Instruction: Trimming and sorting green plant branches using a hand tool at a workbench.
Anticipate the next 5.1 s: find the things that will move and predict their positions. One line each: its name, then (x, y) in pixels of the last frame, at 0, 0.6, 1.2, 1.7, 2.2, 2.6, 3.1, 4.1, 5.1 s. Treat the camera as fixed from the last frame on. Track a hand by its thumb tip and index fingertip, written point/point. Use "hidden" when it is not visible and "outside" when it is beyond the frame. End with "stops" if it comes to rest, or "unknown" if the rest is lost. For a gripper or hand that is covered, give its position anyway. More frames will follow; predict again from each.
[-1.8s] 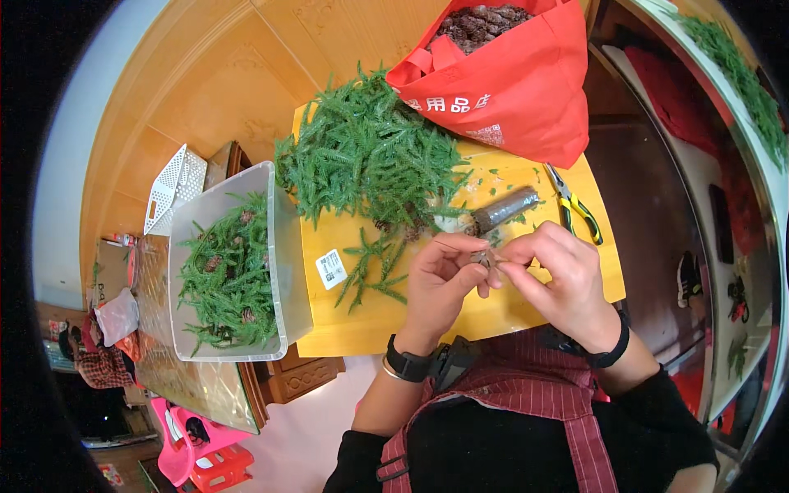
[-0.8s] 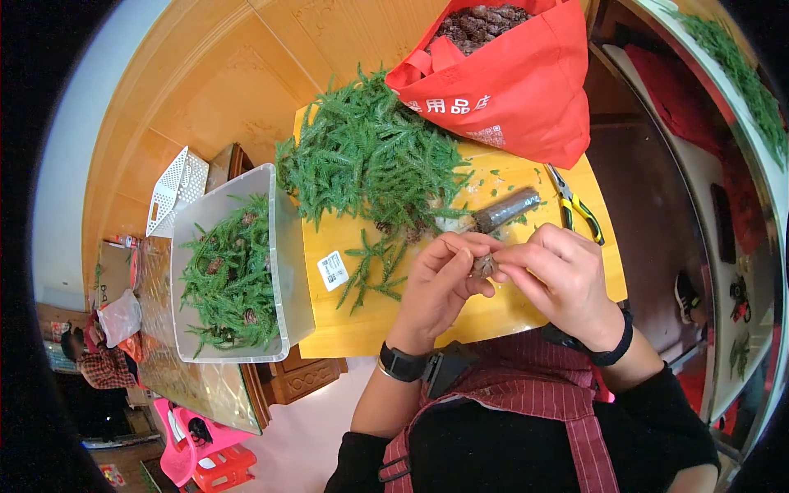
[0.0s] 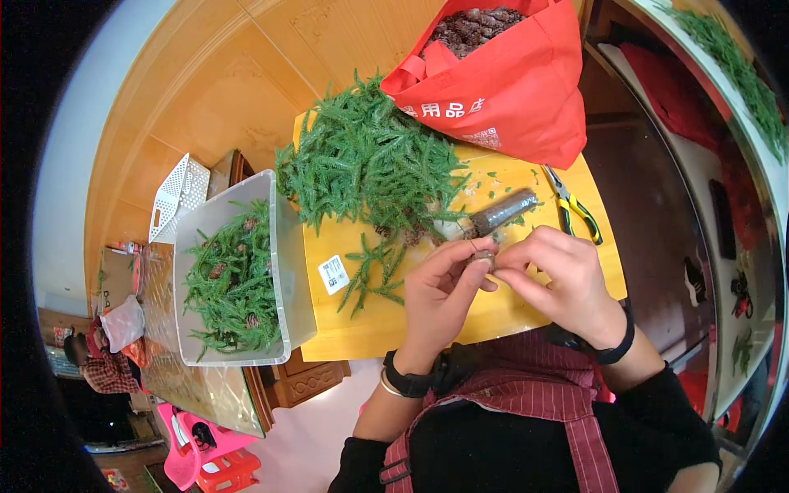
small brown pine cone with wire: (485, 258) (508, 276) (513, 279) (493, 264) (493, 269) (499, 276) (512, 278) (505, 273) (498, 267)
left hand: (483, 264)/(488, 238) (505, 281)/(505, 266) (505, 282)/(506, 271) (481, 263)/(477, 253) (481, 267)/(482, 258) (485, 271)/(486, 263) (500, 278)/(501, 271) (497, 275)/(495, 264) (495, 270)/(498, 245)
right hand: (514, 267)/(518, 257) (503, 242)/(505, 250) (508, 238)/(505, 250) (516, 285)/(523, 267) (524, 278)/(525, 246) (514, 296)/(492, 250) (517, 293)/(516, 265) (533, 267)/(514, 248) (520, 263)/(519, 261)

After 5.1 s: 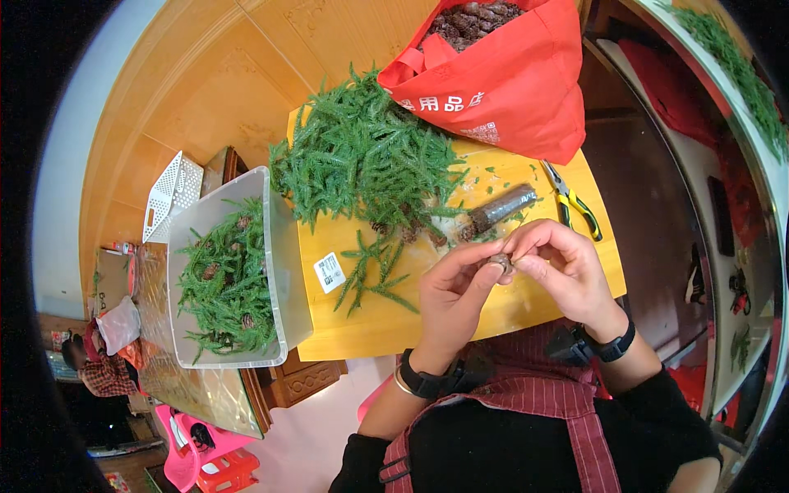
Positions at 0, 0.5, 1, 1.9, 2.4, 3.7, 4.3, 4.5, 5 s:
small brown pine cone with wire: (499, 264) (501, 263) (505, 271) (511, 277) (511, 271) (474, 255) (469, 248) (473, 253) (474, 254)
yellow and black needle-nose pliers: (567, 197) (567, 197) (567, 197) (567, 197) (567, 197) (568, 202) (553, 259) stops
left hand: (496, 267)/(498, 242) (490, 265)/(493, 247) (495, 271)/(500, 255) (505, 280)/(505, 266) (507, 278)/(508, 261) (456, 253)/(462, 241) (452, 248)/(457, 230) (455, 253)/(460, 235) (459, 257)/(461, 240)
right hand: (522, 260)/(520, 259) (528, 259)/(523, 255) (522, 274)/(516, 252) (527, 277)/(528, 268) (521, 270)/(525, 261) (577, 225)/(584, 207) (566, 297)/(575, 283) (561, 294)/(569, 280) (561, 288)/(568, 276)

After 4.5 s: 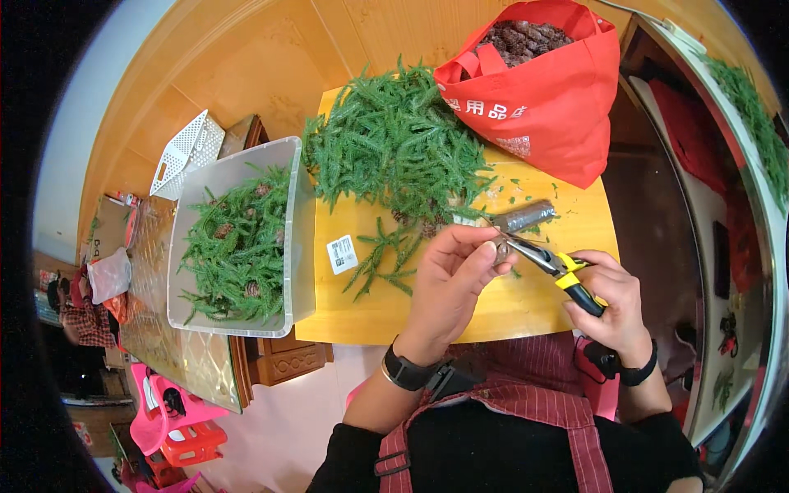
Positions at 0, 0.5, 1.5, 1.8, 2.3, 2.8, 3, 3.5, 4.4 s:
small brown pine cone with wire: (501, 251) (502, 253) (502, 251) (501, 252) (503, 253) (511, 246) (502, 249) (497, 246) (515, 268)
yellow and black needle-nose pliers: (563, 271) (563, 272) (565, 275) (564, 279) (559, 284) (563, 282) (564, 281) (558, 279) (572, 239)
left hand: (485, 249)/(491, 233) (487, 254)/(492, 238) (495, 257)/(500, 232) (497, 259)/(500, 236) (498, 258)/(500, 234) (499, 257)/(498, 240) (501, 255)/(496, 230) (500, 254)/(498, 236) (506, 277)/(500, 266)
right hand: (571, 305)/(580, 293) (571, 299)/(580, 288) (567, 298)/(576, 290) (562, 298)/(575, 296) (560, 308)/(579, 313) (566, 310)/(581, 310) (568, 311)/(580, 309) (563, 316)/(578, 312) (564, 280)/(566, 255)

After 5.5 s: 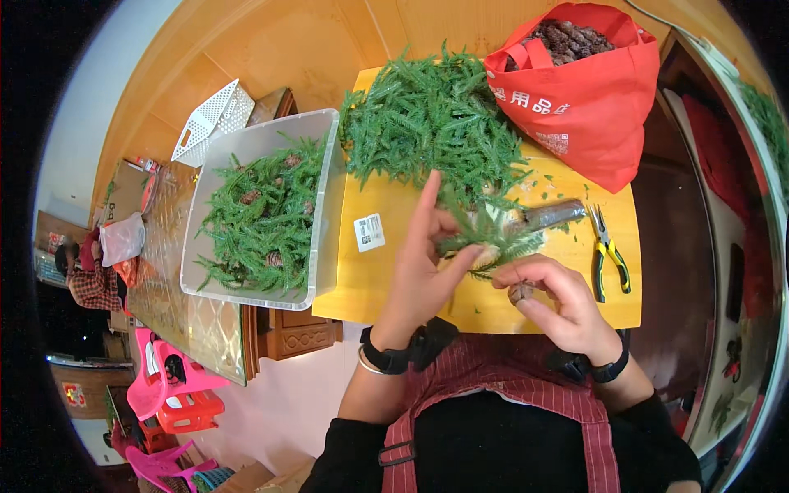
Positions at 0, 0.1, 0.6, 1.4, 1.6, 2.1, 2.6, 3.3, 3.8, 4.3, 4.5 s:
small brown pine cone with wire: (520, 292) (523, 291) (544, 273) (545, 262) (545, 260) (547, 258) (544, 269) (535, 305) (533, 314) (538, 296) (540, 289)
green artificial pine sprig: (487, 242) (494, 238) (522, 241) (531, 244) (531, 245) (532, 244) (531, 251) (527, 284) (525, 292) (526, 284) (530, 281)
left hand: (476, 247)/(465, 198) (489, 250)/(475, 197) (512, 253)/(506, 232) (524, 258)/(515, 236) (526, 260)/(518, 238) (525, 260)/(524, 238) (529, 268)/(524, 246) (521, 300)/(524, 284) (525, 309)/(526, 286) (535, 308)/(529, 270) (536, 303)/(532, 270)
right hand: (525, 299)/(510, 278) (528, 298)/(513, 277) (545, 283)/(540, 256) (545, 271)/(560, 256) (546, 270)/(561, 255) (546, 268)/(561, 252) (547, 275)/(555, 259) (544, 304)/(542, 264) (540, 307)/(544, 283) (546, 283)/(553, 271) (551, 276)/(562, 265)

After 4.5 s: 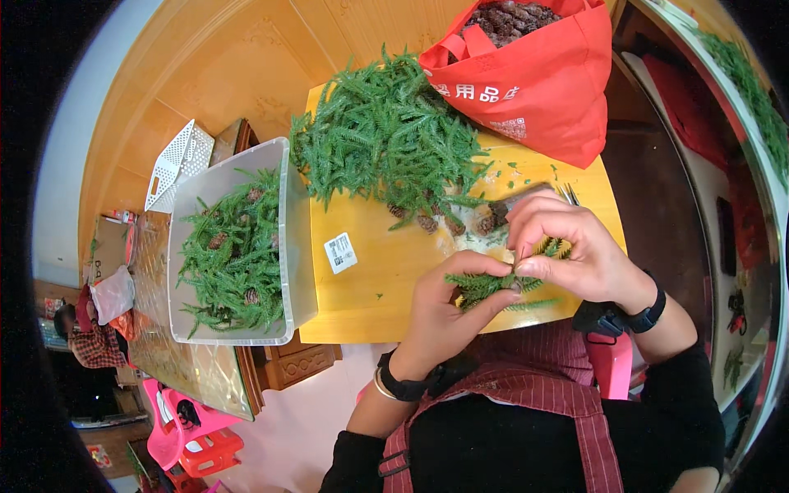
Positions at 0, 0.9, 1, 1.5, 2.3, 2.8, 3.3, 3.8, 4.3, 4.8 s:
yellow and black needle-nose pliers: (571, 195) (571, 195) (571, 195) (571, 195) (571, 195) (571, 195) (589, 227) (601, 276) (587, 276) (586, 274)
green artificial pine sprig: (501, 282) (497, 279) (493, 278) (502, 285) (505, 293) (498, 276) (510, 286) (502, 282) (497, 278) (501, 250)
left hand: (513, 301)/(502, 269) (512, 286)/(492, 263) (510, 285)/(490, 263) (510, 295)/(494, 271) (518, 304)/(506, 280) (500, 284)/(486, 269) (504, 297)/(487, 264) (500, 301)/(479, 262) (501, 297)/(482, 265) (502, 272)/(490, 255)
right hand: (521, 274)/(532, 260) (529, 267)/(537, 259) (531, 268)/(537, 264) (536, 268)/(523, 258) (543, 287)/(540, 265) (561, 219)/(566, 193) (601, 242)/(609, 227) (622, 310)/(626, 295) (609, 296)/(617, 286) (599, 298)/(612, 292)

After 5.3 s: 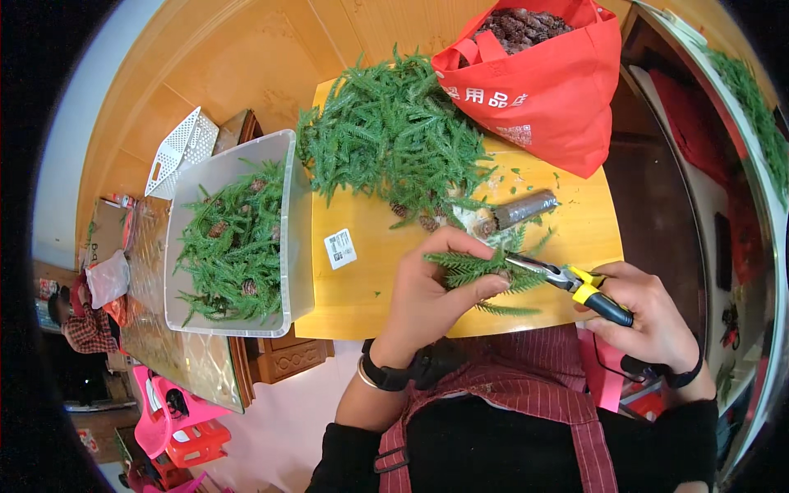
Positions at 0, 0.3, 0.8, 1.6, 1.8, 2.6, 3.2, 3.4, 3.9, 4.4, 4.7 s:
small brown pine cone with wire: (499, 285) (498, 283) (499, 283) (493, 300) (496, 286) hidden hidden hidden hidden hidden hidden
yellow and black needle-nose pliers: (579, 285) (584, 283) (583, 277) (582, 282) (583, 275) (591, 268) (596, 245) (590, 262) stops
green artificial pine sprig: (496, 269) (497, 275) (496, 276) (490, 297) (491, 280) (488, 258) (503, 297) (500, 305) (500, 311) (505, 268) (511, 281)
left hand: (503, 283)/(483, 256) (494, 292)/(477, 257) (493, 292)/(479, 255) (494, 311)/(477, 266) (497, 297)/(484, 262) (494, 271)/(481, 248) (497, 311)/(486, 270) (496, 314)/(484, 271) (496, 324)/(491, 280) (504, 285)/(500, 267) (505, 293)/(498, 262)
right hand: (592, 325)/(597, 312) (599, 322)/(613, 310) (602, 314)/(612, 299) (592, 307)/(613, 296) (594, 301)/(615, 293) (611, 312)/(607, 291) (616, 278)/(623, 261) (608, 291)/(617, 274) (597, 295)/(611, 284) (592, 299)/(608, 294) (599, 303)/(605, 288)

